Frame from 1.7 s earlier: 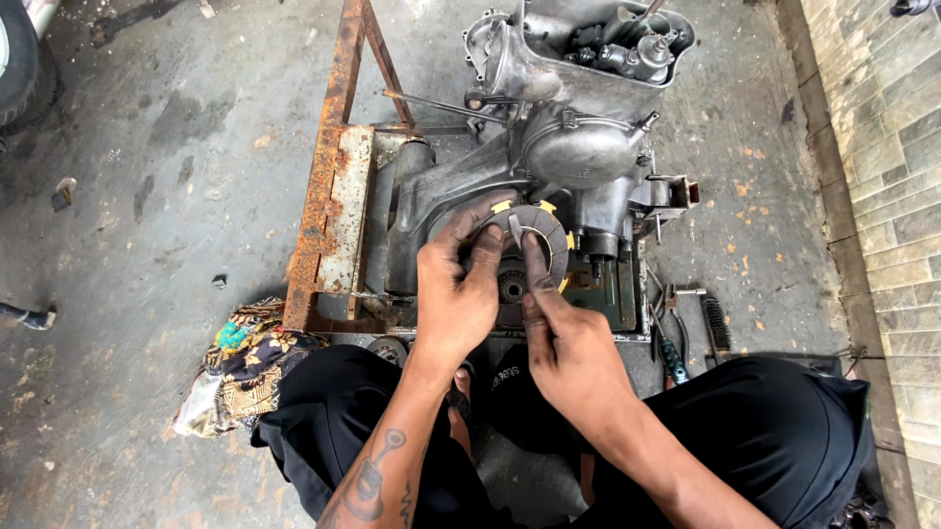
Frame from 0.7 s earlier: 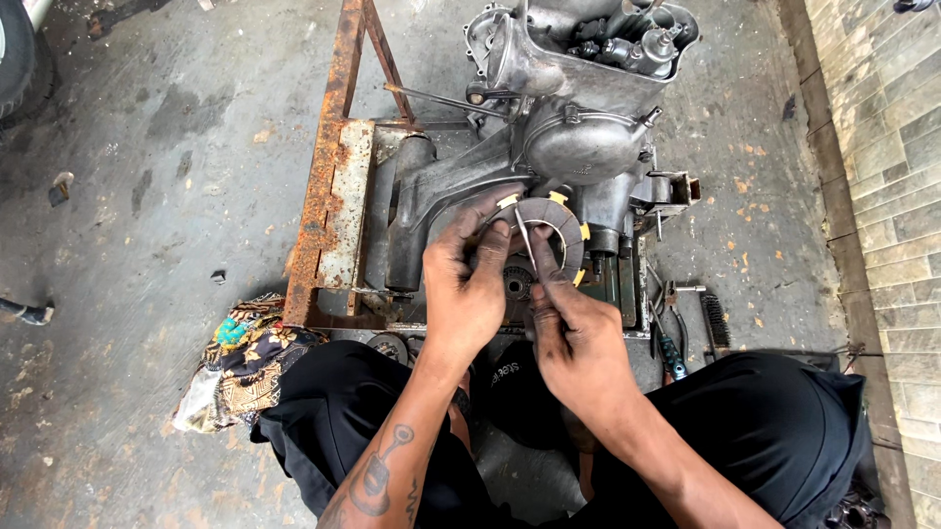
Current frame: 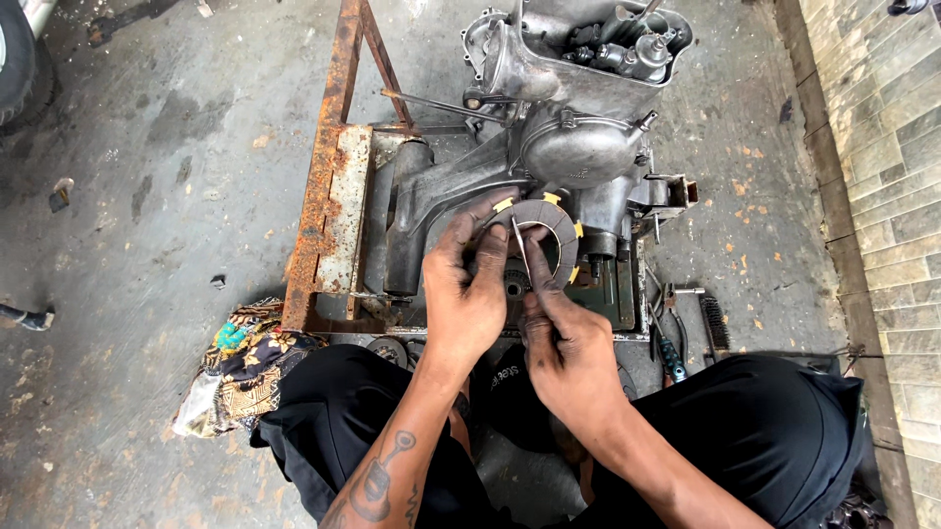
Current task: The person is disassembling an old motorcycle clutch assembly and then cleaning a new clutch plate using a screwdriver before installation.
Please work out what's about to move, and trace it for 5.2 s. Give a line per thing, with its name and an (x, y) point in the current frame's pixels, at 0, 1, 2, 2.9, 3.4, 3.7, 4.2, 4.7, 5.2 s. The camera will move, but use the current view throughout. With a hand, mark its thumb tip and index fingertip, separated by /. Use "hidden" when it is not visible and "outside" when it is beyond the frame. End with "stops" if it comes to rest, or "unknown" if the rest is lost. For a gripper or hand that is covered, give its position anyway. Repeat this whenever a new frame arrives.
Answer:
flathead screwdriver: (537, 298) (607, 290) (543, 297) (551, 300) (543, 303) (543, 302) (544, 305) (545, 303) (548, 297)
left hand: (507, 234)/(523, 200) (490, 218)/(501, 191) (491, 223)/(513, 194) (507, 228)/(532, 208) (491, 228)/(515, 203) (495, 224)/(521, 197) (494, 227)/(519, 200) (497, 228)/(523, 200) (506, 233)/(531, 209)
right hand: (535, 296)/(521, 241) (581, 259)/(575, 294) (532, 292)/(510, 257) (545, 299)/(533, 238) (534, 302)/(522, 240) (539, 302)/(529, 239) (541, 309)/(530, 244) (543, 297)/(530, 240) (545, 297)/(535, 236)

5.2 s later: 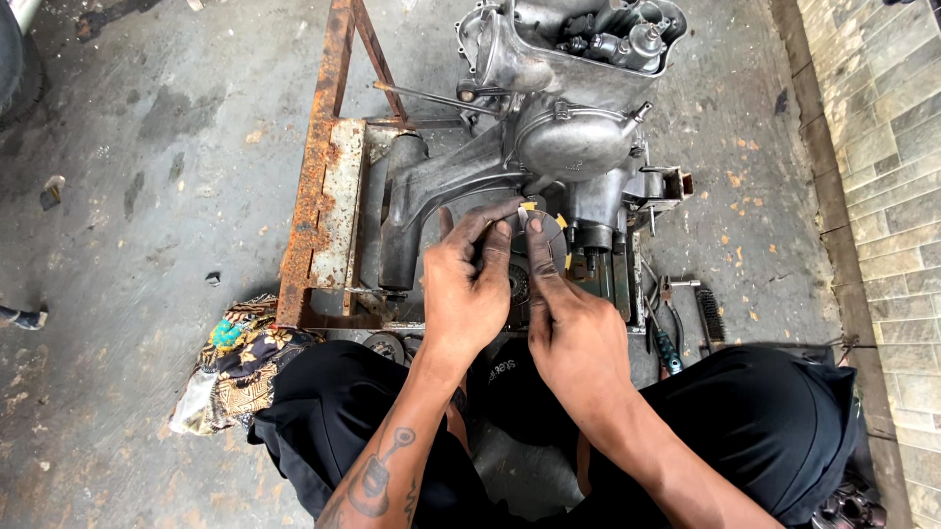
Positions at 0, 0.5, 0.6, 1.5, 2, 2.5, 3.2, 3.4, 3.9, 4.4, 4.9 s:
flathead screwdriver: (543, 289) (537, 296) (539, 290) (611, 285) (552, 292) (546, 293) (539, 294) (539, 291) (542, 295) (545, 294) (550, 289)
left hand: (499, 226)/(525, 201) (482, 223)/(506, 198) (487, 221)/(511, 195) (493, 222)/(501, 187) (496, 222)/(514, 185) (501, 223)/(519, 189) (490, 223)/(507, 192) (490, 220)/(510, 192) (491, 224)/(511, 195) (496, 223)/(516, 193) (504, 235)/(525, 203)
right hand: (539, 289)/(529, 229) (529, 292)/(516, 232) (533, 290)/(520, 230) (588, 243)/(585, 282) (536, 280)/(535, 211) (546, 289)/(532, 227) (530, 285)/(517, 220) (536, 285)/(519, 221) (543, 289)/(528, 227) (544, 288)/(525, 225) (546, 281)/(532, 224)

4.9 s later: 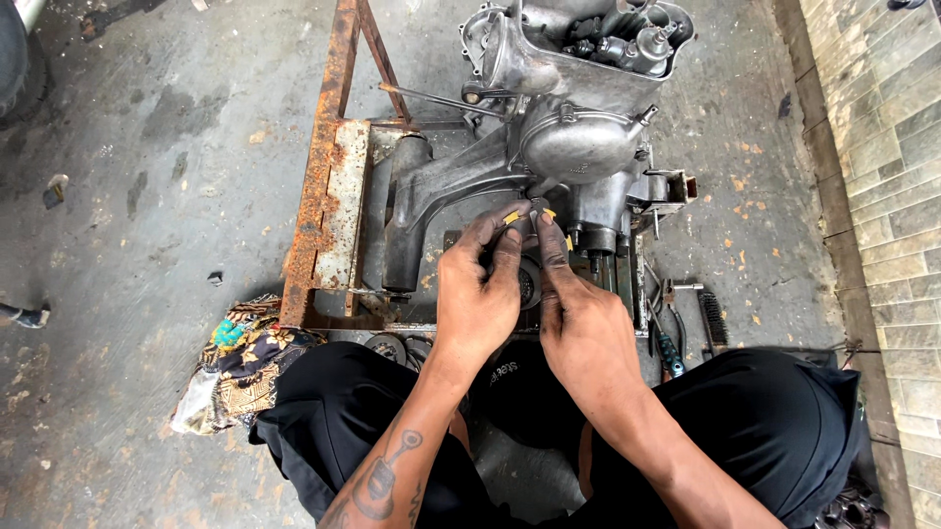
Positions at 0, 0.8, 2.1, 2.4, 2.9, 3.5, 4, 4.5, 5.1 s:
flathead screwdriver: (554, 289) (544, 296) (544, 295) (543, 296) (551, 290) (555, 291) (606, 289) (594, 286) (551, 293)
left hand: (508, 235)/(530, 203) (494, 224)/(511, 195) (497, 230)/(514, 202) (496, 226)/(515, 202) (506, 234)/(526, 206) (511, 234)/(531, 205) (485, 210)/(486, 191) (515, 220)/(538, 205) (503, 226)/(524, 201)
right hand: (550, 282)/(536, 225) (541, 289)/(524, 228) (538, 289)/(522, 227) (537, 293)/(520, 226) (552, 290)/(537, 224) (553, 292)/(537, 228) (588, 250)/(570, 256) (588, 255)/(597, 199) (541, 283)/(527, 218)

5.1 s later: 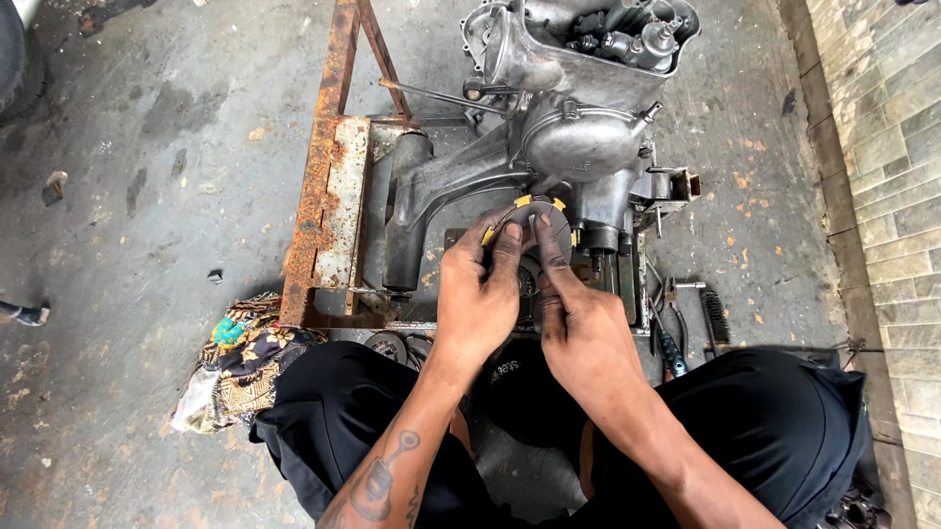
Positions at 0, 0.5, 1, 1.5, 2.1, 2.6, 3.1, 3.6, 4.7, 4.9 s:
flathead screwdriver: (556, 294) (555, 295) (560, 289) (606, 286) (607, 292) (571, 291) (562, 291) (561, 292) (612, 292) (610, 294)
left hand: (507, 225)/(529, 200) (507, 227)/(529, 204) (514, 227)/(535, 207) (487, 219)/(508, 195) (498, 222)/(518, 192) (505, 225)/(528, 196) (511, 231)/(529, 198) (512, 230)/(530, 199) (496, 225)/(515, 193) (508, 232)/(515, 208)
right hand: (546, 283)/(531, 218) (551, 286)/(534, 215) (559, 279)/(541, 204) (598, 256)/(603, 196) (585, 254)/(578, 256) (549, 269)/(539, 212) (552, 279)/(542, 219) (549, 268)/(535, 214) (594, 249)/(577, 277) (588, 238)/(584, 274)

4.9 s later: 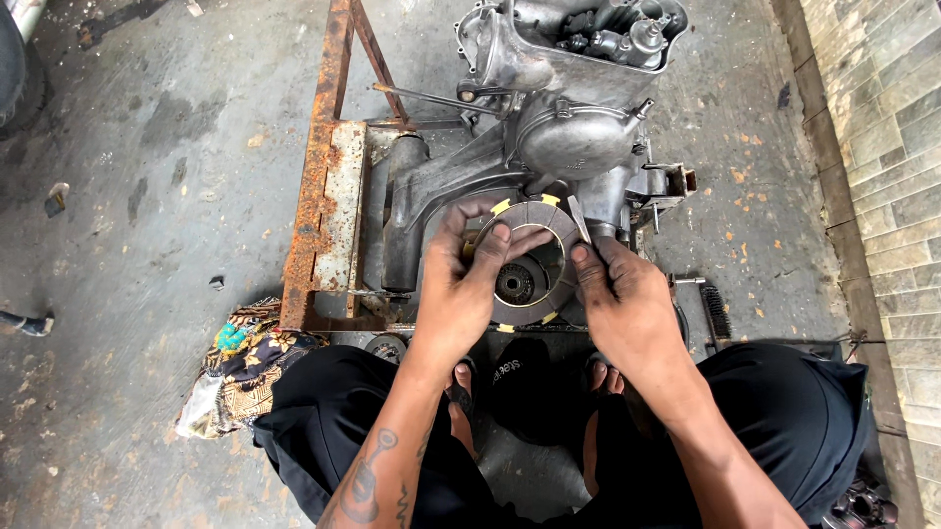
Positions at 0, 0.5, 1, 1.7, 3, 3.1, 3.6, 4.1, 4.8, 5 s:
clutch friction plate with yellow tabs: (528, 263) (524, 247) (519, 251) (527, 243) (518, 250) (512, 246) (520, 260) (511, 257) (477, 266) (478, 270)
flathead screwdriver: (603, 289) (547, 287) (536, 290) (546, 281) (568, 288) (573, 284) (607, 284) (650, 262) (621, 245) (622, 239)
left hand: (499, 230)/(506, 206) (499, 224)/(518, 203) (501, 229)/(518, 222) (506, 228)/(525, 213) (490, 229)/(510, 204) (481, 216)/(504, 196) (487, 229)/(485, 204) (499, 224)/(506, 199) (459, 233)/(470, 206) (460, 236)/(473, 210)
right hand: (579, 234)/(576, 270) (547, 274)/(540, 204) (540, 283)/(523, 227) (544, 269)/(532, 208) (544, 271)/(533, 218) (545, 267)/(536, 211) (581, 248)/(571, 276) (673, 208)/(656, 199) (656, 195)/(644, 181) (649, 191)/(644, 172)

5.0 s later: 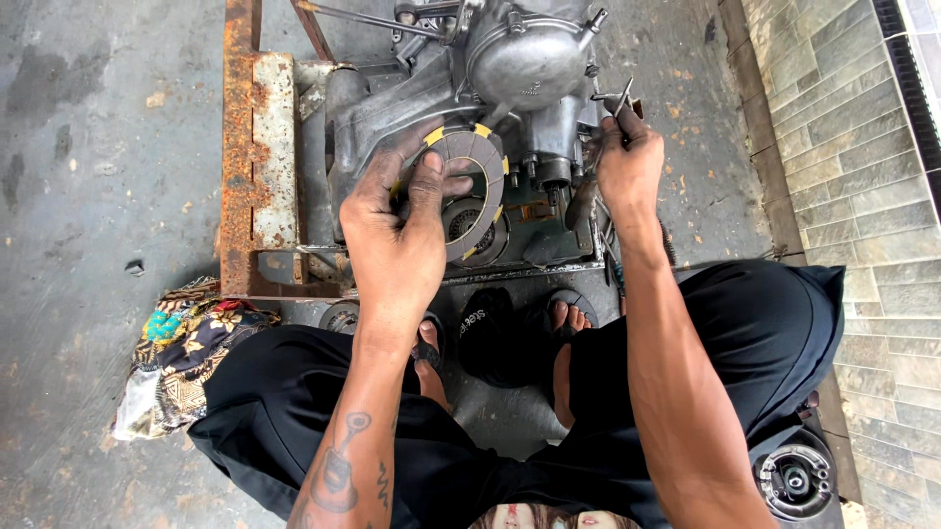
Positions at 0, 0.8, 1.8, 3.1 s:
clutch friction plate with yellow tabs: (453, 195) (470, 187) (490, 168) (519, 131)
small dark piece of sandpaper: (540, 251) (540, 251) hidden (594, 152)
left hand: (430, 157)/(442, 126) (451, 152)/(465, 115) (459, 123)/(467, 116) (514, 145)/(530, 120)
right hand: (607, 120)/(601, 100) (576, 110)/(587, 94) (543, 251)/(556, 236) (579, 155)/(578, 153)

